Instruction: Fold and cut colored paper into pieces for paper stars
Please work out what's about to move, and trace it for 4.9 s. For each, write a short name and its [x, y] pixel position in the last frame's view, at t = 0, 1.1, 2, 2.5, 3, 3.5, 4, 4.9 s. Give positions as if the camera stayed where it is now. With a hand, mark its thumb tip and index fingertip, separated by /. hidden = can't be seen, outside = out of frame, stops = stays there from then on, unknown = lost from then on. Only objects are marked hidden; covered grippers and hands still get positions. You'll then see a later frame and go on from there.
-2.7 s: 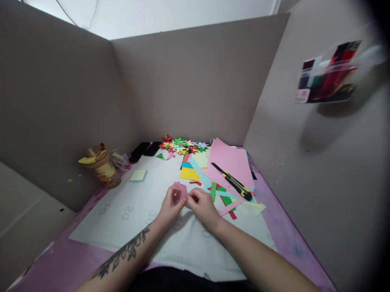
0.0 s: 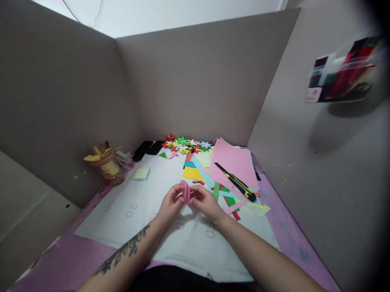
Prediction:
stack of small pink paper squares: [186, 193] [187, 197] [186, 190] [188, 193] [142, 172] stops
stack of small pale green and blue paper squares: [141, 174] [154, 172] [188, 187] hidden hidden hidden hidden hidden
left hand: [183, 198]/[186, 189] [157, 170]/[154, 172] [186, 194]/[182, 180] [181, 194]/[184, 192] [139, 172]/[140, 165] [152, 176]/[153, 173] [187, 174]/[186, 168] [189, 165]/[186, 162]
right hand: [189, 201]/[188, 191] [193, 196]/[192, 195] [192, 195]/[191, 179] [193, 193]/[190, 193] [188, 203]/[184, 205] [202, 186]/[200, 185] [205, 189]/[205, 181] [201, 191]/[202, 178]

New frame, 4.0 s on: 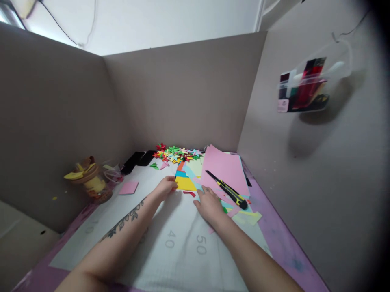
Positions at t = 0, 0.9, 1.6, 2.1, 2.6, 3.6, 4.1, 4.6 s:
large yellow paper sheet: [185, 184] [185, 183] [183, 181] [183, 182] [188, 183] hidden hidden [147, 185]
pile of multicolored paper sheets: [193, 172] [193, 172] [193, 172] [193, 172] [191, 165] [182, 174] stops
left hand: [178, 186]/[177, 179] [180, 176]/[177, 173] [183, 178]/[175, 164] [181, 179]/[176, 166] [181, 179]/[177, 171] unknown
right hand: [196, 201]/[197, 192] [192, 203]/[193, 189] [183, 190]/[187, 181] [182, 183]/[189, 177] [195, 180]/[194, 178] [184, 199]/[180, 192] [183, 216]/[176, 198] [184, 213]/[174, 212]

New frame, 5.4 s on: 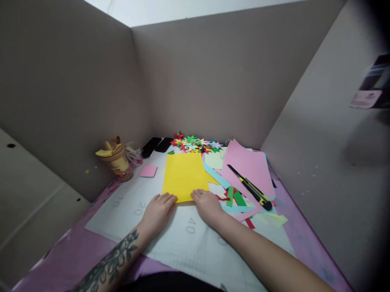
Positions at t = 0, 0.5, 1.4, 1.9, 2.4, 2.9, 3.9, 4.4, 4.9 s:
large yellow paper sheet: [185, 176] [178, 181] [180, 178] stops
left hand: [173, 205]/[177, 198] [160, 208]/[163, 206] [157, 192]/[154, 199] [158, 193]/[154, 199] [157, 194]/[153, 199] [158, 194]/[153, 202] [158, 194]/[152, 201] [157, 193]/[157, 191] [157, 196]/[161, 189]
right hand: [195, 199]/[190, 196] [198, 201]/[193, 199] [202, 186]/[203, 180] [203, 188]/[205, 179] [204, 189]/[205, 180] [204, 188]/[204, 181] [204, 188]/[204, 182] [203, 188]/[203, 182] [163, 207]/[164, 189]

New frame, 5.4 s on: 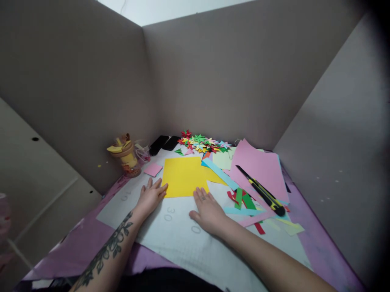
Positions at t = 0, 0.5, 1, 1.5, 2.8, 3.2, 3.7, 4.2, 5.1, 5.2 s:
left hand: [163, 192]/[167, 186] [198, 208]/[204, 194] [174, 211]/[174, 196] [166, 209]/[163, 196] [182, 205]/[186, 201] unknown
right hand: [189, 213]/[194, 192] [200, 209]/[203, 192] [200, 209]/[204, 192] [185, 211]/[184, 193] [189, 214]/[184, 196] unknown

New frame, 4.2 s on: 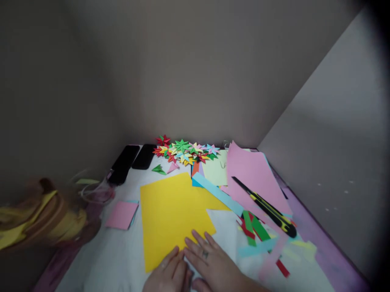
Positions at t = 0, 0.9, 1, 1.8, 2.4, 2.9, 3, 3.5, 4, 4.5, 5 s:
large yellow paper sheet: [174, 215] [175, 214] [175, 214] [174, 213] [172, 241] [172, 265] [172, 268] [167, 181] [166, 193] [159, 187] [161, 188]
pile of multicolored paper sheets: [213, 181] [213, 181] [213, 181] [213, 181] [213, 181] [213, 181] [213, 181] [213, 181] [213, 181] [213, 181] [211, 171]
left hand: [186, 272]/[188, 261] outside/[157, 281] outside/[155, 281] [165, 277]/[166, 246] outside/[189, 285] [137, 291]/[138, 268] outside/[152, 264] [172, 229]/[189, 208] [156, 228]/[167, 207] [156, 223]/[162, 203] [156, 225]/[164, 204]
right hand: [195, 276]/[182, 251] [218, 257]/[214, 231] [219, 256]/[215, 231] [214, 275]/[202, 245] [206, 275]/[197, 262] outside/[191, 273] outside/[197, 281] outside [206, 218]/[202, 193] [223, 209]/[218, 206] [223, 192]/[221, 193]

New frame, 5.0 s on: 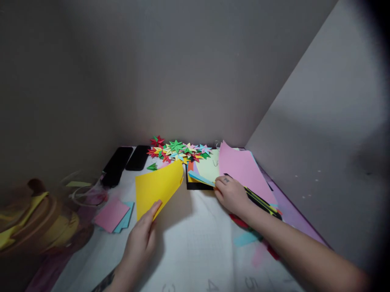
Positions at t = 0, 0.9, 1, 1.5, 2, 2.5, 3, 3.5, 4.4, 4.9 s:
large yellow paper sheet: [157, 187] [158, 189] [158, 189] [166, 193] [167, 199] [173, 196] [176, 207] [174, 200] stops
pile of multicolored paper sheets: [205, 170] [206, 175] [206, 175] [207, 179] stops
left hand: [154, 224]/[161, 203] [156, 224]/[163, 205] [156, 225]/[163, 205] [155, 230]/[170, 210] [158, 236]/[172, 219] [147, 228]/[154, 225] [146, 240]/[157, 236] [150, 218]/[144, 226] stops
right hand: [217, 188]/[216, 189] [228, 193]/[217, 184] [229, 192]/[218, 183] [223, 205]/[215, 189] [196, 219]/[182, 213] [205, 212]/[195, 214] [210, 222]/[195, 220] [200, 206]/[207, 214] [201, 205]/[206, 212] [203, 205]/[205, 213]

